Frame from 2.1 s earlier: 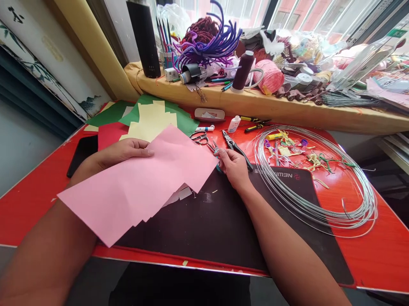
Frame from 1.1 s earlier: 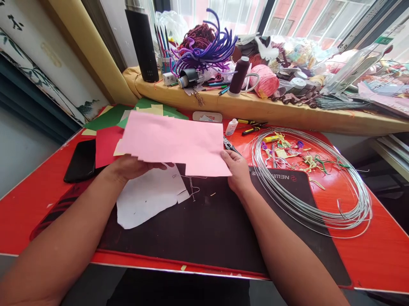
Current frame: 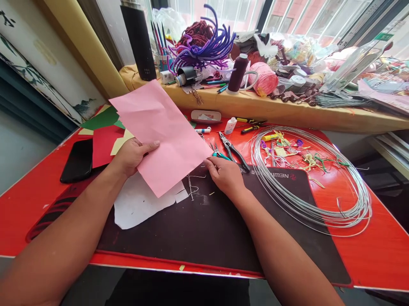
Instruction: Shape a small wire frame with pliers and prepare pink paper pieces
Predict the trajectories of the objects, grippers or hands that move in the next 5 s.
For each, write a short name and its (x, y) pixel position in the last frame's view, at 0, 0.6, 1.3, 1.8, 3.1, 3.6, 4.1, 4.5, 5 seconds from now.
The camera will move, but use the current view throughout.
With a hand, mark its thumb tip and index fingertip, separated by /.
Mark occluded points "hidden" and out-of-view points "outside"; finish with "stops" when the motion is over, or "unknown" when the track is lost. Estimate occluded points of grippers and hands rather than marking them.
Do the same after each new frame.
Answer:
pink paper sheet: (162, 136) (170, 144) (198, 134) (210, 134) (225, 137) stops
left hand: (161, 143)/(159, 142) (171, 152)/(166, 154) (173, 151)/(173, 144) (184, 155)/(184, 149) (190, 167)/(195, 163) stops
right hand: (205, 161)/(204, 167) (212, 152)/(208, 161) (219, 151)/(219, 154) (223, 149)/(220, 152) (238, 149)/(236, 152) stops

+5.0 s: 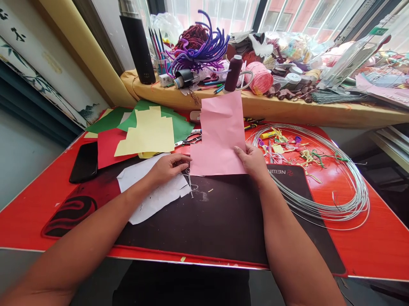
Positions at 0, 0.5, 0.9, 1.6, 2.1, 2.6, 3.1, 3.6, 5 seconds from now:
pink paper sheet: (221, 137) (224, 136) (222, 136) (222, 136) (222, 137) (222, 138) (222, 137) (222, 137) (229, 128)
left hand: (188, 164)/(193, 161) (188, 164)/(193, 161) (188, 164)/(192, 160) (188, 164)/(193, 160) (188, 164)/(193, 159) (174, 144)/(176, 141) (198, 175)/(193, 174) (200, 174)/(197, 172) (195, 158)/(192, 148)
right hand: (234, 147)/(232, 148) (235, 146)/(233, 147) (235, 147)/(233, 147) (235, 147)/(233, 147) (235, 148)/(233, 147) (235, 147)/(233, 148) (235, 147)/(233, 148) (234, 147)/(232, 148) (240, 142)/(237, 142)

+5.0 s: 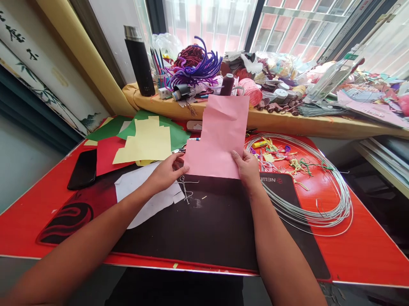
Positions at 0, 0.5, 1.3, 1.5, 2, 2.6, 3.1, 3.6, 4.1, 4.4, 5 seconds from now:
pink paper sheet: (221, 139) (201, 143) (147, 122) (143, 120) (152, 126) (155, 127) (162, 128) (154, 120) (159, 122) (162, 121) (166, 124)
metal scissors: (183, 149) (183, 149) (183, 149) (183, 149) (188, 152) (194, 156) (198, 178) (192, 180) (188, 183) stops
left hand: (189, 166)/(187, 156) (180, 160)/(180, 161) (150, 145)/(150, 144) (147, 144)/(148, 143) (149, 144)/(152, 142) (150, 145)/(155, 144) (154, 147)/(160, 149) (147, 141)/(153, 143) (150, 142)/(155, 146) (153, 143)/(158, 146) (157, 145)/(162, 150)
right hand: (231, 151)/(229, 151) (219, 155)/(217, 157) (216, 158)/(215, 162) (202, 157)/(200, 156) (189, 148)/(184, 148) (203, 161)/(203, 160) (192, 180)/(201, 180) (192, 182)/(193, 177) (193, 193)/(188, 177) (191, 197)/(187, 179) (188, 198)/(187, 179)

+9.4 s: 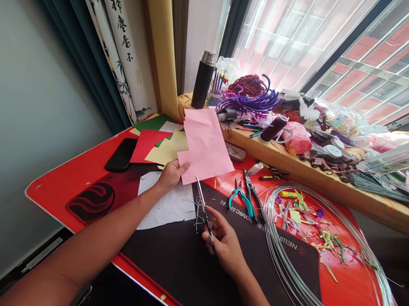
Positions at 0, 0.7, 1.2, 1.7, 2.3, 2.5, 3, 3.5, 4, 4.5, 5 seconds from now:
pink paper sheet: (205, 145) (206, 146) (191, 141) (210, 153) (186, 148) (157, 137) (146, 138) (154, 139) stops
metal scissors: (205, 217) (205, 217) (216, 207) (225, 201) (222, 205) (219, 197) (205, 201) stops
left hand: (192, 162)/(191, 166) (192, 162)/(191, 163) (190, 162)/(188, 162) (205, 182)/(205, 172) (198, 175)/(191, 183) (186, 155)/(184, 166) (179, 151)/(180, 161) (184, 155)/(183, 167) (186, 158)/(185, 171) stops
right hand: (202, 231)/(204, 207) (203, 233)/(205, 207) (213, 218)/(209, 210) (223, 191)/(221, 192) (217, 197)/(216, 197) (216, 205)/(215, 194) (203, 217)/(204, 195) stops

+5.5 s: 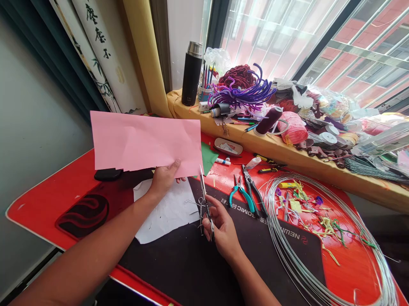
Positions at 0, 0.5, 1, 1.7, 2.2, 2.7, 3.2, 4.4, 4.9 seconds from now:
pink paper sheet: (148, 144) (148, 144) (149, 144) (150, 144) (152, 146) (152, 146) (155, 147) stops

